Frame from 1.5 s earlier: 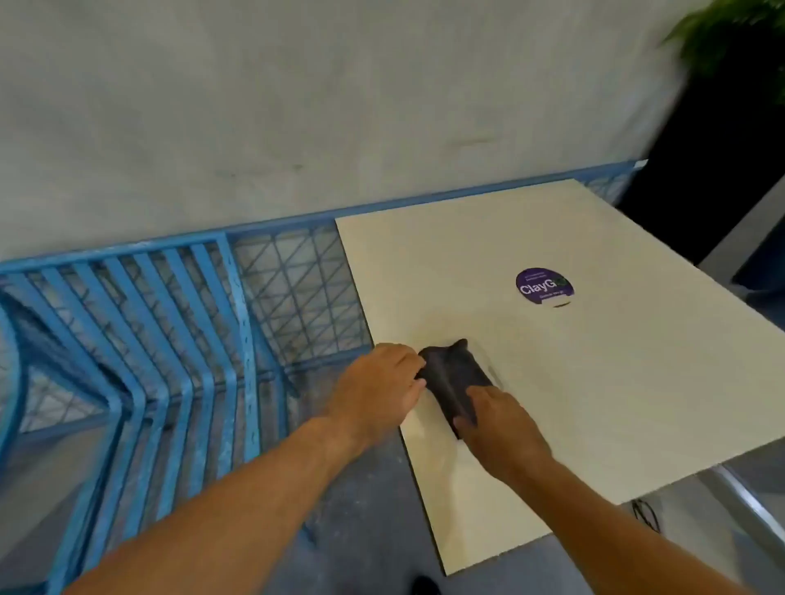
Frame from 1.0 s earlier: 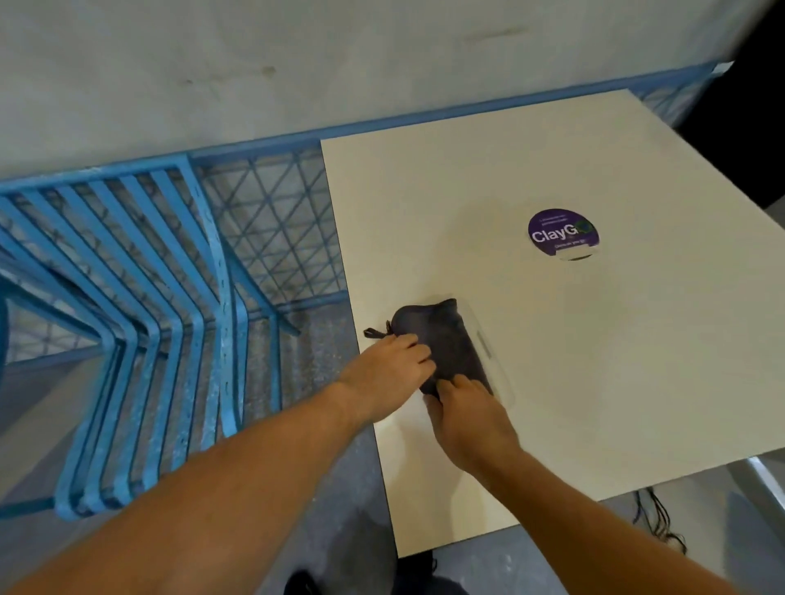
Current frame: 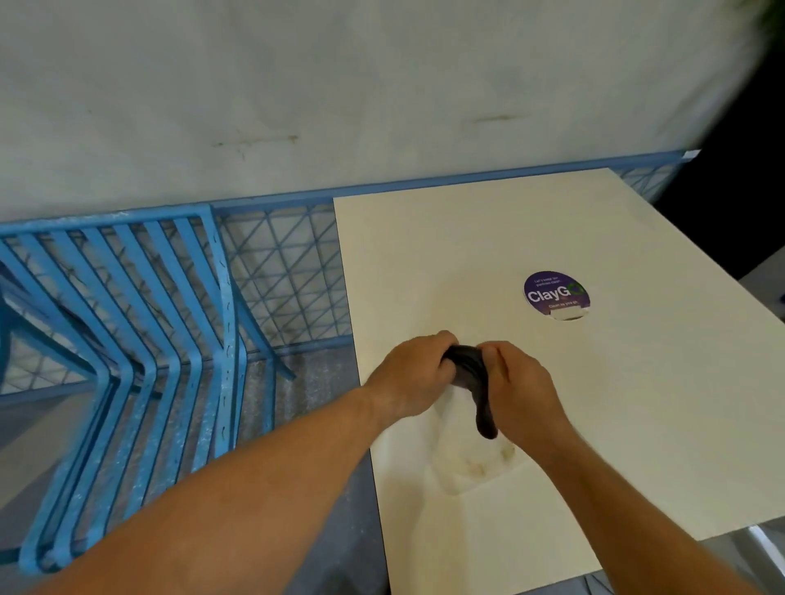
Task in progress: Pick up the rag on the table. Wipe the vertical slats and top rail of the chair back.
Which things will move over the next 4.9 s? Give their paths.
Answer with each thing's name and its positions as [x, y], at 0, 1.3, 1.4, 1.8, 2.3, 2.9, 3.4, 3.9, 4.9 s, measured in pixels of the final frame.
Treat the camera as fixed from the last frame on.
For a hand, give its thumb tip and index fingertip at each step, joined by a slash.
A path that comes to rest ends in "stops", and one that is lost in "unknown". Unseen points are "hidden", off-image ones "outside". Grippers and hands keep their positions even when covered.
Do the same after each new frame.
dark gray rag: [476, 383] [169, 541] [187, 556] [268, 497] [221, 465] [226, 452] [228, 451] [220, 448] [228, 421]
left hand: [447, 357]/[454, 360] [170, 484]/[169, 494] [165, 487]/[168, 494] [158, 465]/[157, 478] [166, 428]/[166, 442] [200, 392]/[203, 400] [213, 369]/[220, 370] [208, 367]/[206, 385] [209, 342]/[229, 357]
right hand: [490, 348]/[474, 361] [139, 525]/[138, 545] [180, 527]/[178, 545] [254, 490]/[233, 517] [216, 463]/[209, 459] [199, 444]/[238, 439] [231, 414]/[236, 439] [211, 418]/[227, 437] [202, 425]/[235, 402]

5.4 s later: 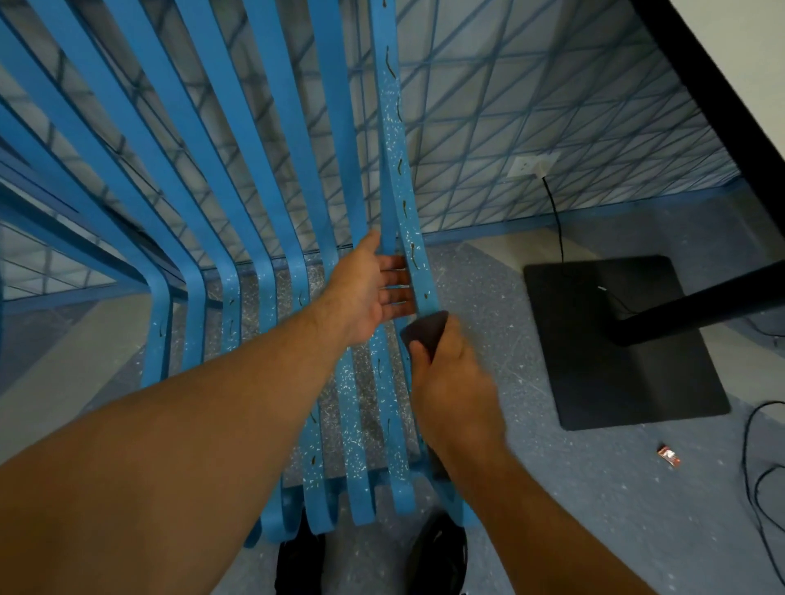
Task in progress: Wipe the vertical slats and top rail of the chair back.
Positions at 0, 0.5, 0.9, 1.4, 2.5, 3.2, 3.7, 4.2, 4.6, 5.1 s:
dark gray rag: [424, 334] [416, 319] [420, 308] [420, 304] [392, 234] [386, 210] [379, 176] [388, 218] [379, 159] [389, 148]
left hand: [378, 233]/[414, 267] [371, 216]/[413, 253] [372, 195]/[413, 235] [375, 168]/[407, 199] [352, 98]/[391, 124] [335, 37]/[324, 28] outside/[326, 13] [343, 6]/[345, 33] stops
right hand: [415, 343]/[443, 319] [416, 291]/[428, 307] [408, 283]/[423, 306] [408, 311]/[442, 285] [391, 173]/[401, 200] [385, 159]/[400, 191] [381, 120]/[396, 154] [382, 172]/[397, 203] [395, 104]/[398, 154] [371, 141]/[397, 149]

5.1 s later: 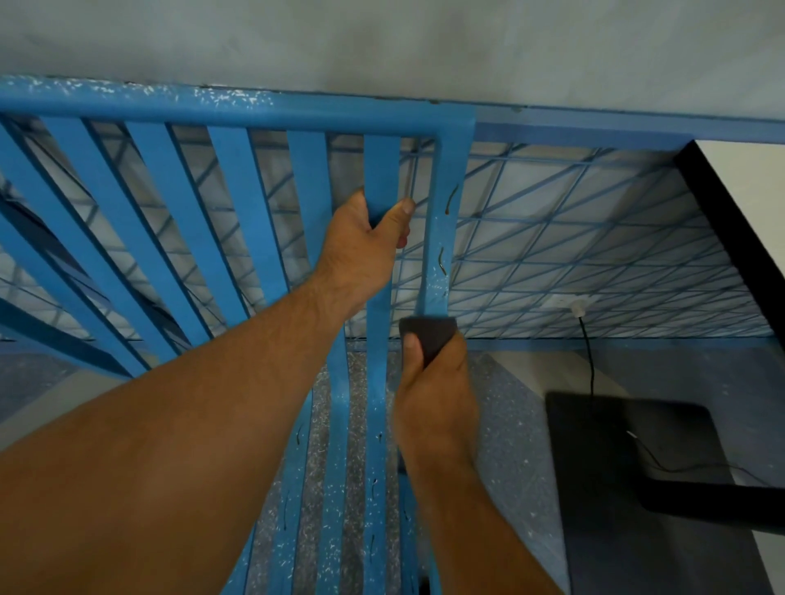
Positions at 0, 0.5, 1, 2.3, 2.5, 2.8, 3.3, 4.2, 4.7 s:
dark gray rag: [426, 337] [416, 294] [413, 288] [416, 266] [414, 248] [426, 183] [456, 180] [380, 141] [354, 129]
left hand: [403, 197]/[401, 214] [405, 198]/[401, 215] [407, 198]/[405, 218] [404, 201]/[405, 207] [406, 198]/[409, 208] [400, 201]/[412, 195] [406, 202]/[402, 221] [223, 166]/[193, 175] [203, 172]/[203, 201]
right hand: [408, 338]/[434, 329] [428, 269]/[437, 263] [414, 256]/[454, 233] [435, 233]/[441, 223] [430, 203]/[459, 174] [463, 107]/[449, 117] [403, 140]/[406, 109] [335, 113]/[391, 112] [308, 123]/[370, 124]

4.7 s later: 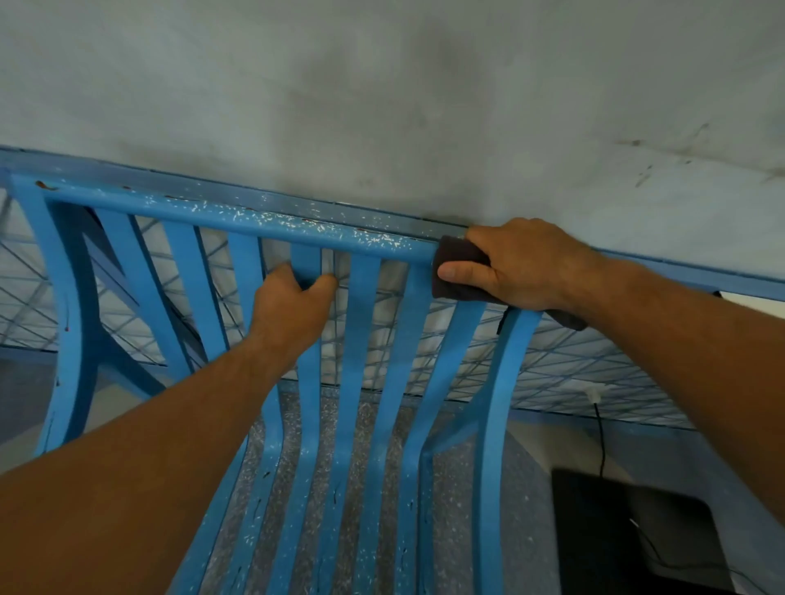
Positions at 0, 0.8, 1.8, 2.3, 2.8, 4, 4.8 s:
dark gray rag: [466, 270] [426, 257] [365, 240] [433, 260] [396, 253] [307, 229] [256, 223]
left hand: [326, 273]/[318, 293] [328, 286]/[319, 311] [330, 288]/[323, 300] [327, 289]/[321, 305] [329, 289]/[323, 300] [205, 239]/[175, 243] [212, 234]/[187, 243]
right hand: [443, 273]/[470, 258] [415, 239]/[441, 254] [349, 239]/[380, 228] [417, 253]/[459, 262] [395, 271]/[390, 226] [285, 198]/[350, 241] [239, 224]/[274, 206]

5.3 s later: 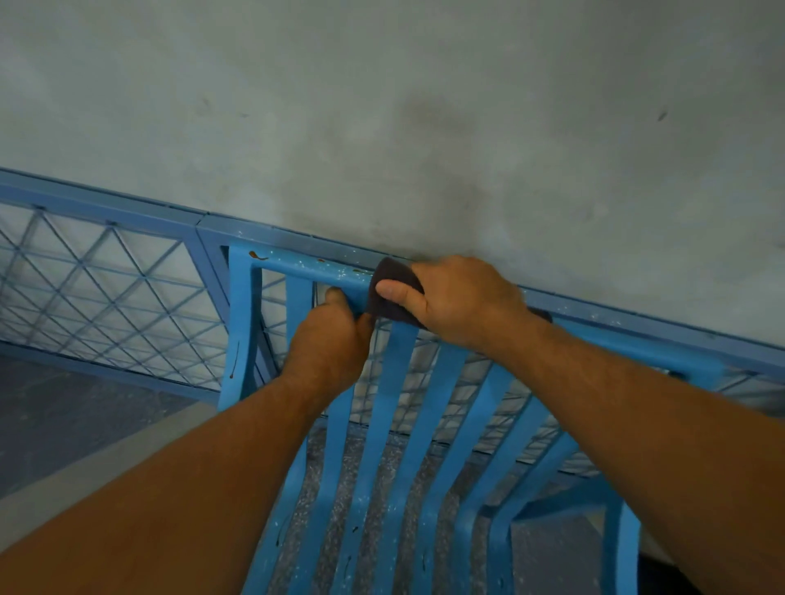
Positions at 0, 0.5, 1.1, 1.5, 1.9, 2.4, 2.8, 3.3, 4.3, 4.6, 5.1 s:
dark gray rag: [395, 291] [380, 292] [369, 289] [342, 277] [306, 268] [256, 255] [303, 280] [276, 270] [345, 290] [315, 268] [393, 294]
left hand: [369, 303]/[349, 303] [347, 333]/[333, 321] [270, 273]/[234, 269] [262, 267]/[237, 281] [261, 269]/[236, 275] [248, 273]/[239, 284] [261, 270]/[240, 272] [259, 270]/[242, 273] [263, 270]/[241, 277] [260, 270]/[237, 270] [263, 270]/[235, 285]
right hand: [379, 281]/[413, 296] [358, 305]/[390, 286] [348, 308]/[378, 291] [333, 289]/[341, 259] [283, 253]/[342, 283] [228, 240]/[291, 270] [282, 215]/[308, 255] [285, 295]/[262, 232] [345, 311]/[349, 250] [300, 269]/[360, 287] [393, 313]/[409, 283]

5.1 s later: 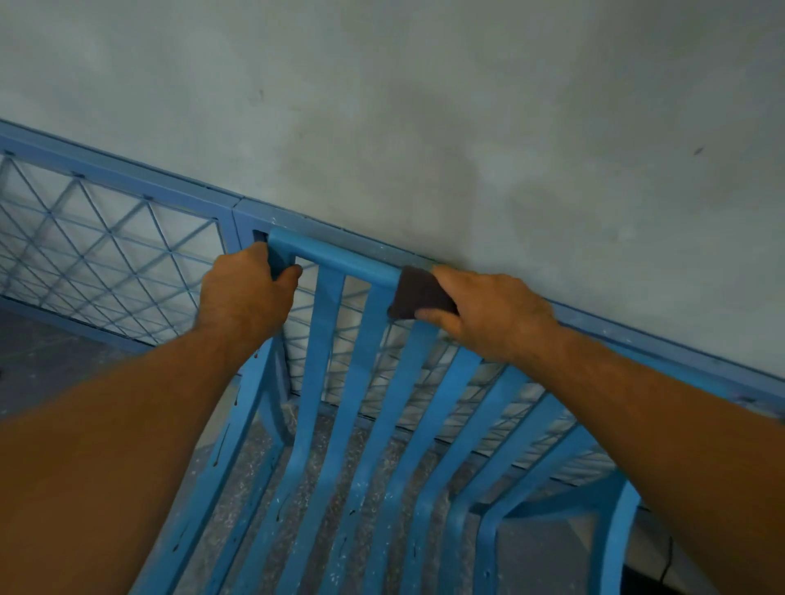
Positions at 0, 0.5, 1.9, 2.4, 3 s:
dark gray rag: [420, 293] [577, 331] [585, 434] [633, 438] [608, 424]
left hand: [297, 259]/[269, 270] [293, 262]/[273, 273] [635, 304]/[587, 331] [614, 302]/[572, 331] [615, 303]/[574, 332]
right hand: [419, 312]/[434, 284] [573, 335]/[581, 338] [551, 418]/[593, 423] [616, 438]/[634, 421] [592, 402]/[588, 400]

